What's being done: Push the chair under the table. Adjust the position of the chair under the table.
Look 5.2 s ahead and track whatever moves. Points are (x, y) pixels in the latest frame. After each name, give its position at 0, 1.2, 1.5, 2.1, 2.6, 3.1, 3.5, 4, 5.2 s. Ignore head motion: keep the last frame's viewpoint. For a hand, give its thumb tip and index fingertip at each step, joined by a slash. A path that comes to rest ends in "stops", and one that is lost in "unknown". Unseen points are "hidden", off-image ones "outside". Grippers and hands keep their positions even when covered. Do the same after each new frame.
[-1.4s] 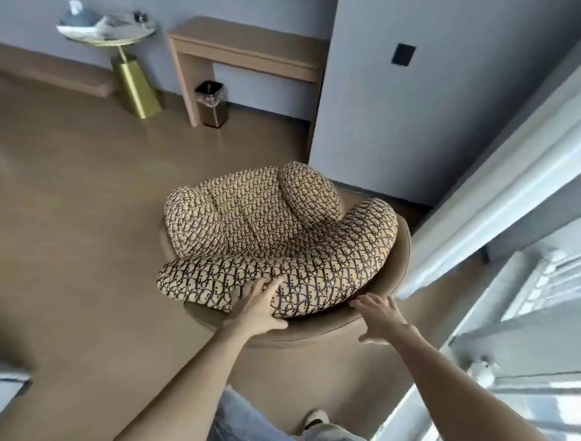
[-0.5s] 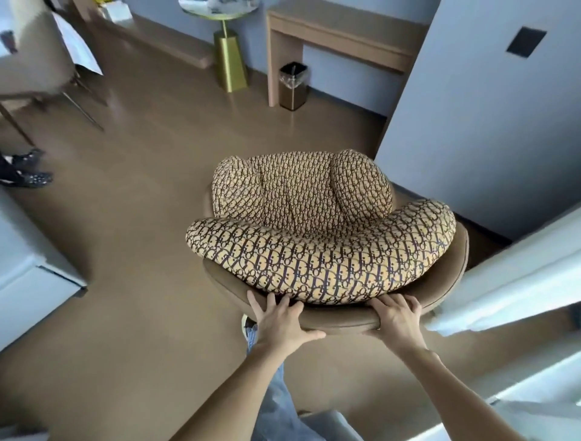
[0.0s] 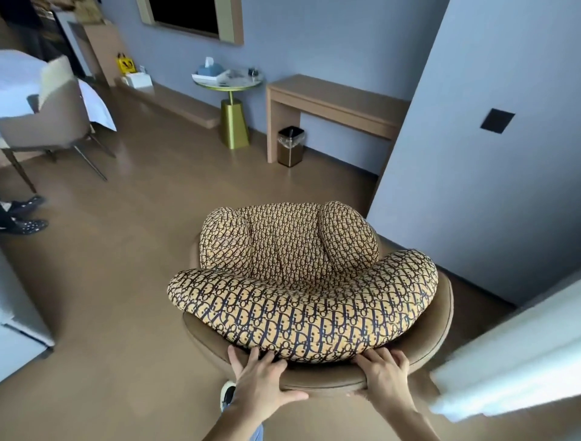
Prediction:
brown armchair with patterned cushion: (307, 291) (292, 200) (291, 191) (290, 175) (291, 170) (295, 171) (292, 166) (296, 182) (296, 182)
left hand: (310, 396)/(278, 393) (278, 222)/(265, 217) (276, 199)/(265, 200) (269, 172)/(262, 173) (250, 157)/(248, 159) (249, 156)/(248, 159) (242, 157)/(249, 151) (153, 124)/(166, 112) (203, 102)/(216, 97)
right hand: (344, 414)/(358, 381) (300, 237)/(312, 226) (298, 217)/(309, 208) (287, 184)/(297, 179) (268, 174)/(280, 169) (266, 170)/(279, 166) (240, 167)/(255, 152) (171, 143)/(190, 134) (208, 116)/(221, 114)

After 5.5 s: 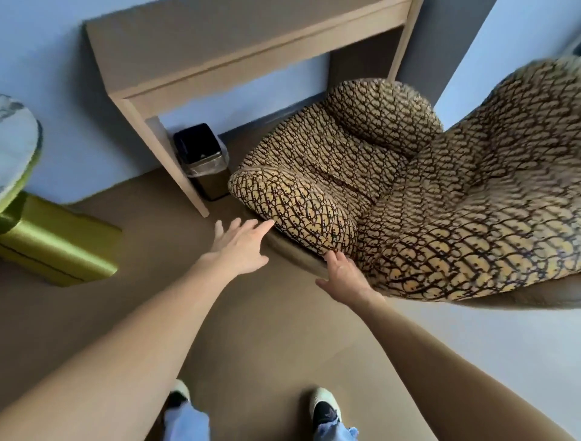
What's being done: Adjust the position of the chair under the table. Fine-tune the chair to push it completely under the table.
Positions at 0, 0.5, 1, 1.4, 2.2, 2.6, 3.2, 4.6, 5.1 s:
brown armchair with patterned cushion: (404, 195) (404, 195) (407, 197) (395, 202) (372, 196) (375, 189) (375, 184) (399, 180) (399, 180)
left hand: (267, 255)/(271, 216) (258, 249)/(269, 233) (263, 242)/(273, 227) (252, 234)/(265, 221) (238, 244)/(246, 226) (240, 216)/(248, 201) (243, 213)/(254, 186) outside outside
right hand: (316, 280)/(327, 258) (291, 267)/(310, 254) (276, 249)/(293, 239) (263, 241)/(274, 234) (247, 256)/(259, 240) (244, 227)/(256, 215) (252, 223)/(260, 198) (459, 101)/outside outside

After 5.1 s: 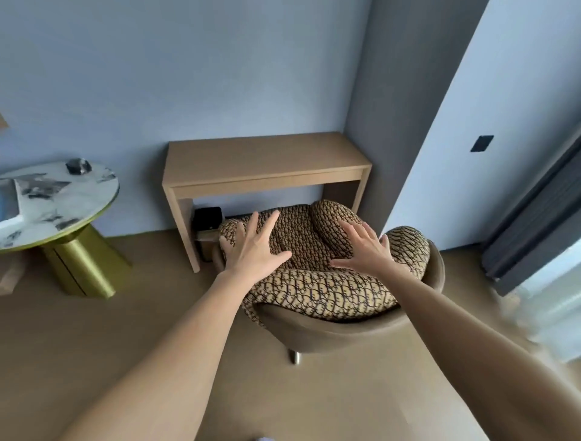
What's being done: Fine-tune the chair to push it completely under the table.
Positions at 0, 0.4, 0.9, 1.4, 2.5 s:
brown armchair with patterned cushion: (325, 275) (325, 275) (325, 273) (322, 276) (305, 251)
left hand: (291, 249)/(277, 209) (359, 304)/(340, 268) (395, 330)/(374, 311) (389, 344)/(358, 322) (344, 295)/(320, 288)
right hand: (329, 264)/(341, 219) (407, 296)/(407, 269) (427, 317)/(414, 292) (412, 330)/(414, 318) (365, 291)/(367, 280)

